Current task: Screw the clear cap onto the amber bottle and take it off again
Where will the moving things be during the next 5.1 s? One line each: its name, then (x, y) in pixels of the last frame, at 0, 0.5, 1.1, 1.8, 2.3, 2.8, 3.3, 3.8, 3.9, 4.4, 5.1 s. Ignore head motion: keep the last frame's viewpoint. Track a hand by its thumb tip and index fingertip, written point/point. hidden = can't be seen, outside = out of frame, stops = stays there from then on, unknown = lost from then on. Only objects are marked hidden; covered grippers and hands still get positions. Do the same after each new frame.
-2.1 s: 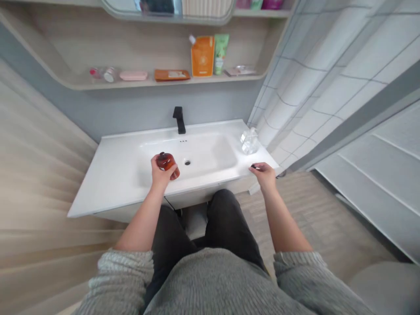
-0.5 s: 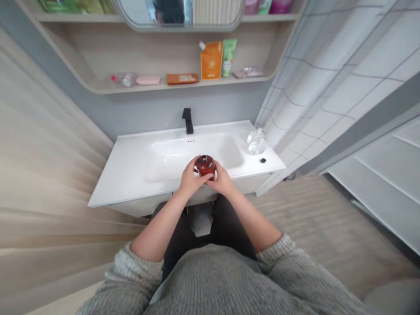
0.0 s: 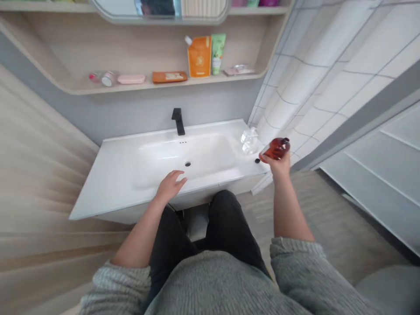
clear square bottle: (250, 144) (250, 144) (250, 144) (231, 152) (189, 188) (178, 196) (198, 211) (196, 207) (194, 214) (188, 221) (189, 217)
white pump cap with tube: (255, 134) (255, 134) hidden hidden hidden (178, 186) (195, 198) (188, 203) (189, 204) (181, 210) (182, 210)
left hand: (185, 178)/(184, 174) (187, 181)/(186, 179) (187, 181)/(186, 180) (186, 180)/(185, 177) (195, 195)/(185, 174) (191, 203)/(176, 183) (191, 213)/(191, 186) (201, 210)/(191, 187) (197, 213)/(189, 184) (192, 216)/(183, 188) (191, 215)/(185, 190)

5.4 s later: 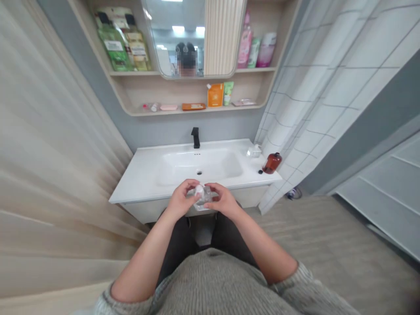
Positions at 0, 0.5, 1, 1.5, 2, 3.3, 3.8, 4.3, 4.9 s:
amber bottle: (272, 163) (272, 163) (272, 163) (272, 163) (272, 163) (272, 163) (265, 156) (257, 149) (202, 164)
clear square bottle: (202, 199) (205, 197) (205, 195) (204, 188) (206, 180) (190, 185) (181, 172) (181, 172) (180, 159)
white pump cap with tube: (199, 189) (197, 182) (194, 179) (147, 180) hidden (135, 179) stops
left hand: (201, 194)/(199, 185) (198, 183)/(197, 176) (196, 182)/(195, 175) (151, 181)/(149, 179) (134, 184)/(133, 183) (193, 192)/(187, 180) (185, 177)/(178, 169) (184, 176)/(176, 169) (183, 165)/(177, 156)
right hand: (202, 207)/(204, 187) (205, 206)/(207, 187) (205, 202)/(207, 185) (204, 193)/(207, 180) (206, 186)/(210, 174) (240, 170)/(243, 165) unknown

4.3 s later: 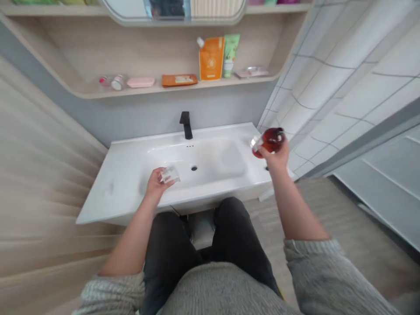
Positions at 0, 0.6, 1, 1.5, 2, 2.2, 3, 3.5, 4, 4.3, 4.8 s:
amber bottle: (269, 142) (197, 161) (198, 160) (199, 162) stops
clear square bottle: (169, 175) (167, 158) (179, 157) (180, 160) stops
left hand: (175, 182)/(164, 171) (172, 166)/(163, 153) (182, 163)/(176, 151) (185, 167)/(180, 153) (186, 168)/(182, 155) stops
right hand: (247, 150)/(261, 136) (194, 170)/(193, 156) (197, 169)/(196, 156) (199, 171)/(197, 158) (199, 172)/(197, 159) stops

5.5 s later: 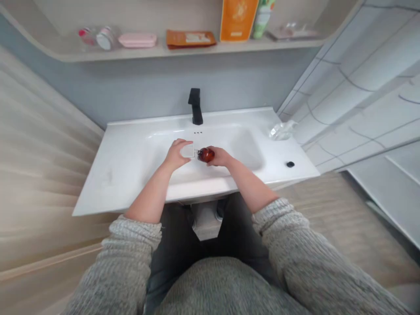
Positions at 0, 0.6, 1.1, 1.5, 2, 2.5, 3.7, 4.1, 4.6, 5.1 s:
amber bottle: (206, 155) (206, 155) (207, 154) (207, 153) (207, 152) (207, 152) (206, 150) (207, 149) stops
clear square bottle: (188, 151) (189, 150) (188, 150) (189, 147) (189, 146) (190, 142) (195, 137) (198, 136) (203, 136) (211, 136)
left hand: (190, 159)/(193, 143) (190, 158)/(194, 143) (189, 157)/(194, 141) (189, 156)/(194, 140) (189, 154)/(195, 138) (191, 151)/(197, 135) (194, 146)/(202, 131) (194, 143)/(205, 131) (196, 142)/(211, 132) (206, 143)/(218, 135)
right hand: (208, 166)/(205, 152) (208, 166)/(205, 152) (207, 165)/(205, 151) (207, 164)/(205, 149) (207, 163)/(205, 148) (206, 163)/(205, 148) (204, 161)/(204, 145) (204, 160)/(205, 144) (204, 160)/(204, 143) (204, 158)/(205, 140)

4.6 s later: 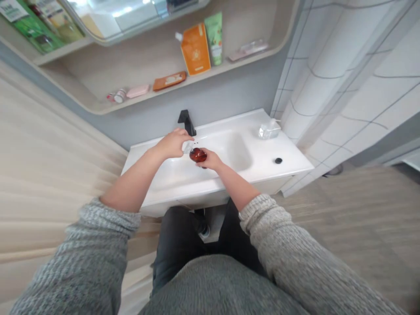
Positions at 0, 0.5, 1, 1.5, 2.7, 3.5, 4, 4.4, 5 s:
amber bottle: (198, 156) (199, 154) (199, 154) (199, 155) (241, 142) (280, 141) stops
clear square bottle: (188, 146) (192, 145) (193, 145) (191, 145) (177, 165) (176, 166) (179, 167) (188, 166) (189, 169)
white pump cap with tube: (130, 186) (130, 186) (130, 186) (130, 186) (130, 186) (130, 186) (130, 186) (130, 186) (145, 180)
left hand: (182, 152)/(195, 142) (189, 152)/(199, 144) (192, 152)/(200, 143) (189, 152)/(199, 142) (182, 170)/(174, 160) (181, 170)/(173, 161) (181, 174)/(171, 166) (173, 172)/(173, 166) (130, 189)/(121, 191)
right hand: (196, 166)/(197, 151) (195, 164)/(197, 149) (196, 164)/(198, 148) (195, 164)/(197, 149) (233, 149)/(244, 135) (278, 140)/(293, 128) (183, 173)/(186, 161) (187, 175)/(189, 162) (191, 177)/(189, 165)

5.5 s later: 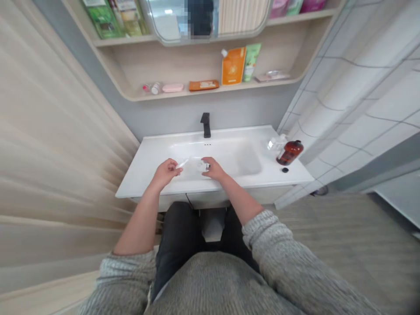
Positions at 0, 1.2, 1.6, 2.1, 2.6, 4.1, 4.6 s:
clear square bottle: (203, 166) (203, 167) (203, 166) (203, 166) (203, 167) (142, 159) (146, 160)
white pump cap with tube: (178, 165) (198, 163) (200, 161) (200, 161) (200, 163) (136, 155) (138, 154)
left hand: (183, 169)/(178, 165) (199, 166)/(202, 162) (199, 168)/(204, 159) (200, 164)/(199, 162) (198, 168)/(197, 166) (150, 163)/(136, 159) (191, 172)/(190, 163)

